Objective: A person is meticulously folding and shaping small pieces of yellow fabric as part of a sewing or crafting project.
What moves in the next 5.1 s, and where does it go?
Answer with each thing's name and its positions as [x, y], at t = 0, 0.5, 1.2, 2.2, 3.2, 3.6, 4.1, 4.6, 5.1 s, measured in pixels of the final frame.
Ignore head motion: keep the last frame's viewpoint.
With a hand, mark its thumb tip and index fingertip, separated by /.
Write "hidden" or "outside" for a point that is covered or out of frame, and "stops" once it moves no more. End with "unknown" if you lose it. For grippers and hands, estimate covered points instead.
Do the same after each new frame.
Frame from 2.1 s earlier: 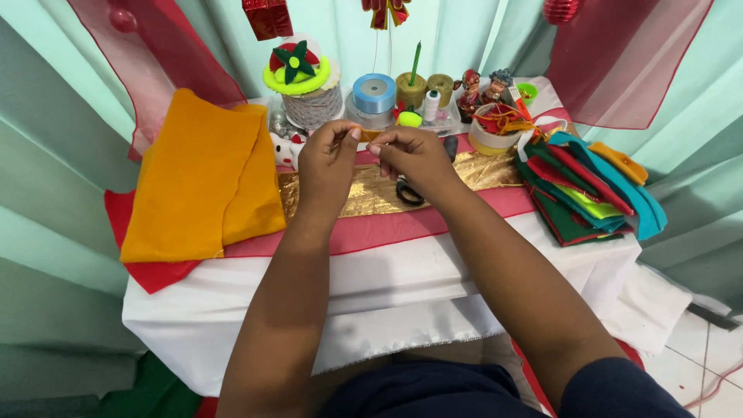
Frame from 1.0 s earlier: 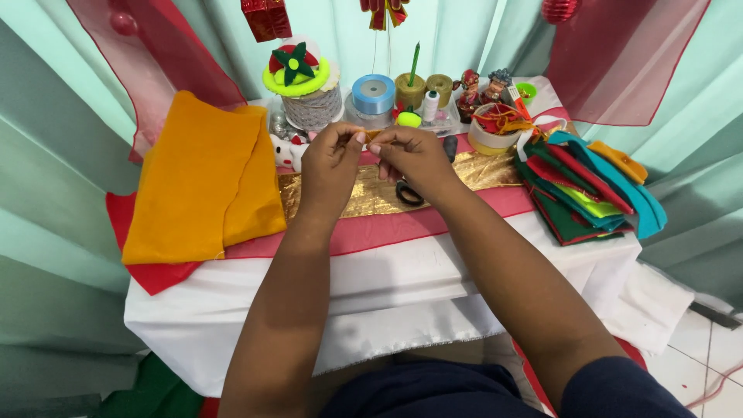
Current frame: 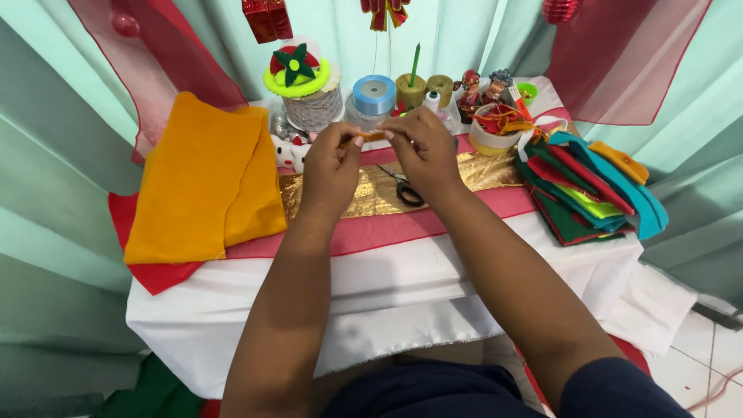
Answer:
small yellow felt piece: [373, 137] [383, 143] [385, 145] [386, 149] [384, 150] [386, 153] [388, 167] stops
left hand: [359, 139]/[361, 134] [368, 143]/[374, 141] [370, 142]/[376, 144] [369, 142]/[376, 142] [368, 145]/[374, 144] [370, 144]/[376, 142] [371, 143]/[375, 147] stops
right hand: [388, 129]/[380, 122] [394, 125]/[384, 131] [394, 125]/[385, 134] [393, 125]/[385, 137] [390, 129]/[383, 141] [390, 130]/[384, 143] [391, 135]/[382, 140] [388, 135]/[379, 140] [383, 141]/[377, 143]

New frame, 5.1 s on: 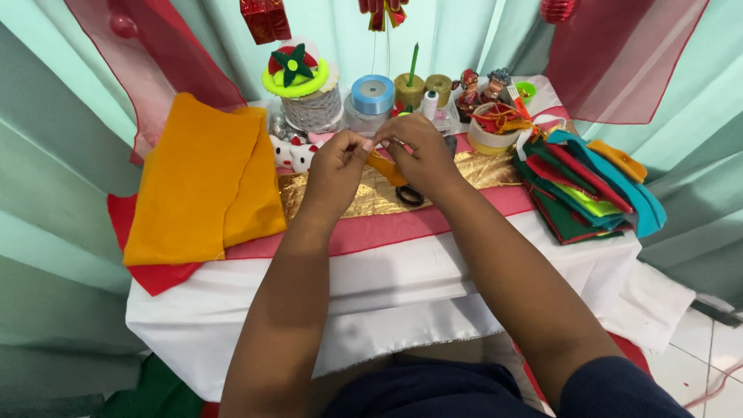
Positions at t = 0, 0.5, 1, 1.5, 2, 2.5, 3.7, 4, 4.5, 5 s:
small yellow felt piece: [385, 168] [375, 164] [384, 135] [382, 125] [362, 110] [366, 118] stops
needle with white thread: hidden hidden [366, 121] [367, 127] [368, 132] [386, 122] hidden hidden hidden hidden
left hand: [367, 144]/[371, 148] [356, 133]/[362, 140] [366, 141]/[368, 132] [365, 140]/[363, 132] [340, 128]/[340, 125] [353, 132]/[347, 128] [354, 136]/[351, 132] [351, 134]/[349, 128] [345, 128]/[346, 118] [340, 126]/[344, 116]
right hand: [381, 140]/[375, 142] [387, 127]/[381, 110] [385, 126]/[383, 124] [370, 141]/[379, 137] [387, 140]/[391, 141] [414, 118]/[410, 117] [375, 148]/[363, 131] [383, 138]/[371, 126] [385, 137]/[377, 128] [379, 142]/[373, 133]

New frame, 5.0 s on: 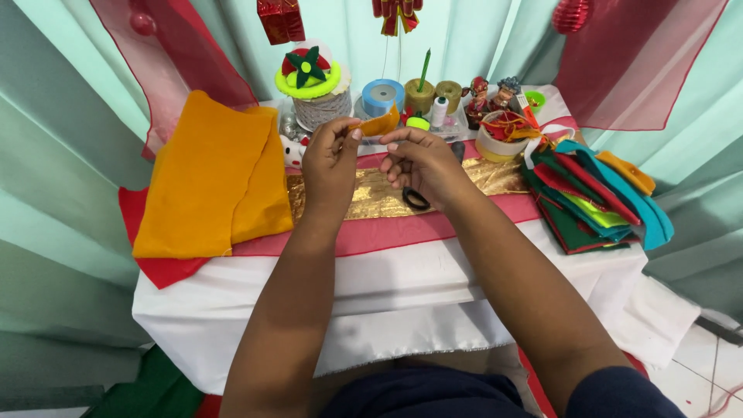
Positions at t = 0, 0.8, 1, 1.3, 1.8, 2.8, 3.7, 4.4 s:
small yellow felt piece: [380, 123] [379, 123] [371, 126] [378, 136] [394, 150] [390, 149] [395, 149] [396, 157]
left hand: [352, 130]/[356, 120] [353, 129]/[356, 119] [349, 131]/[351, 120] [356, 133]/[358, 128] [375, 146]/[379, 139] [375, 146]/[378, 141] [376, 145]/[383, 142] [380, 148]/[386, 146]
right hand: [389, 147]/[383, 138] [390, 150]/[380, 138] [419, 147]/[421, 110] [418, 129]/[425, 100] [413, 124]/[407, 108] [418, 130]/[401, 135] [407, 132]/[399, 139] [407, 131]/[394, 134]

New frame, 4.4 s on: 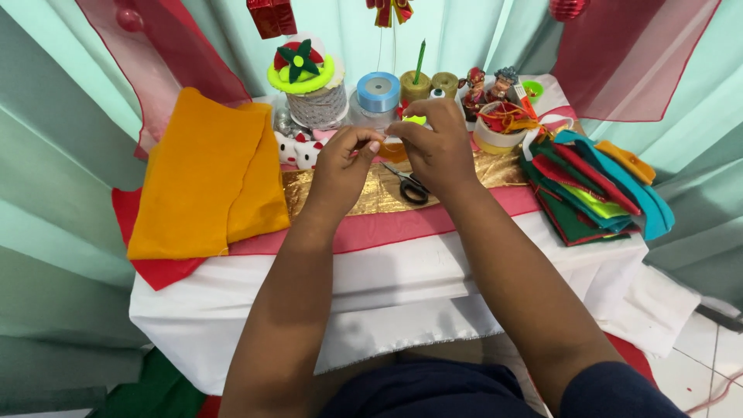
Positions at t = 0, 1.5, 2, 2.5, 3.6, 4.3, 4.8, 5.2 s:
small yellow felt piece: [392, 151] [384, 162] [382, 157] [373, 162] [378, 145] [376, 124] stops
needle with white thread: hidden hidden [373, 141] hidden [369, 143] [361, 167] [359, 183] [358, 181]
left hand: [377, 143]/[382, 140] [372, 140]/[376, 134] [368, 136]/[372, 132] [359, 134]/[364, 130] [355, 131]/[359, 121] [350, 130]/[353, 123] stops
right hand: [403, 124]/[390, 128] [400, 149]/[389, 106] [394, 135]/[385, 129] [379, 156]/[374, 144] [388, 143]/[392, 132] [372, 162]/[373, 160] [367, 183]/[369, 182] [366, 183]/[372, 183]

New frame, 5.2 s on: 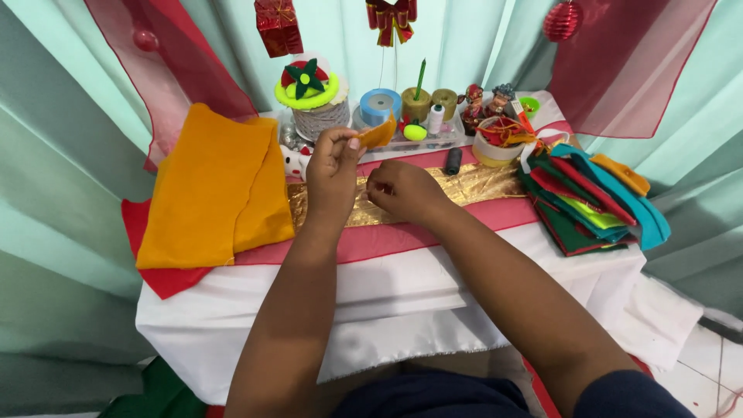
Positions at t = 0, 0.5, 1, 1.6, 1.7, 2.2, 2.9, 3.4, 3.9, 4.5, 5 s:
small yellow felt piece: [378, 134] [382, 142] [377, 136] [374, 135] [375, 135] [381, 140] [384, 162] [396, 181] [395, 162] [399, 163] [399, 169]
needle with white thread: [362, 192] [361, 190] [362, 192] [361, 193] [361, 193] [361, 195] [415, 119] [418, 122] [390, 148] [394, 152] [393, 154]
left hand: [351, 140]/[355, 134] [347, 141]/[357, 136] [350, 141]/[351, 130] [342, 137]/[349, 133] [342, 138]/[350, 132] [350, 139]/[356, 135] [367, 149]/[371, 145] [383, 162]/[388, 156] [381, 154]/[384, 149] [386, 157]/[390, 153] [388, 158]/[392, 153]
right hand: [369, 193]/[375, 193] [370, 189]/[374, 188] [369, 192]/[373, 190] [368, 201]/[369, 197] [368, 203]/[368, 200] [368, 195]/[364, 194] [431, 122]/[429, 117] [429, 123]/[429, 122] [406, 140]/[394, 141] stops

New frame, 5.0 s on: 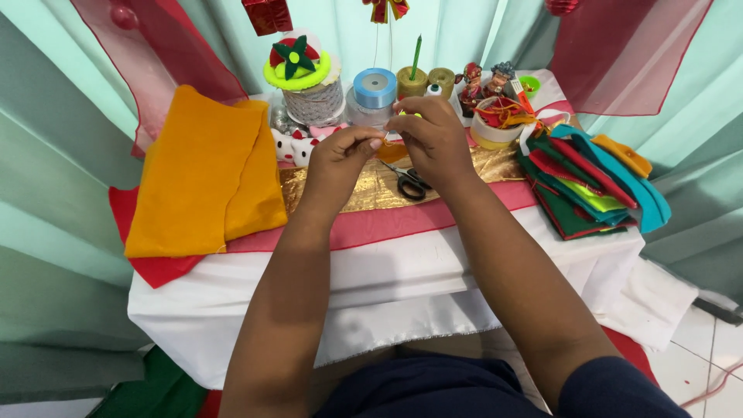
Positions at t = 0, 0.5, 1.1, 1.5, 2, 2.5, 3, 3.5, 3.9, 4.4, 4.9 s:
small yellow felt piece: [391, 152] [392, 153] [390, 154] [390, 158] [390, 162] [388, 160] [377, 131] [375, 137] [385, 130] [389, 136] [384, 139]
needle with white thread: [385, 136] [386, 135] [384, 137] [384, 139] hidden hidden hidden hidden [373, 125] [379, 139] [380, 134]
left hand: [380, 140]/[384, 135] [377, 141]/[382, 133] [378, 141]/[383, 132] [376, 141]/[383, 135] [376, 143]/[382, 135] [376, 138]/[379, 133] [358, 127]/[364, 121] [368, 132]/[372, 125] [365, 132]/[370, 125] [375, 136]/[379, 130] [374, 135]/[378, 131]
right hand: [398, 121]/[386, 126] [401, 119]/[392, 125] [396, 120]/[388, 128] [393, 122]/[388, 135] [396, 123]/[390, 132] [389, 131]/[383, 132] [393, 121]/[384, 111] [378, 141]/[377, 135] [383, 133]/[382, 117] [397, 123]/[390, 128] [389, 129]/[382, 110]

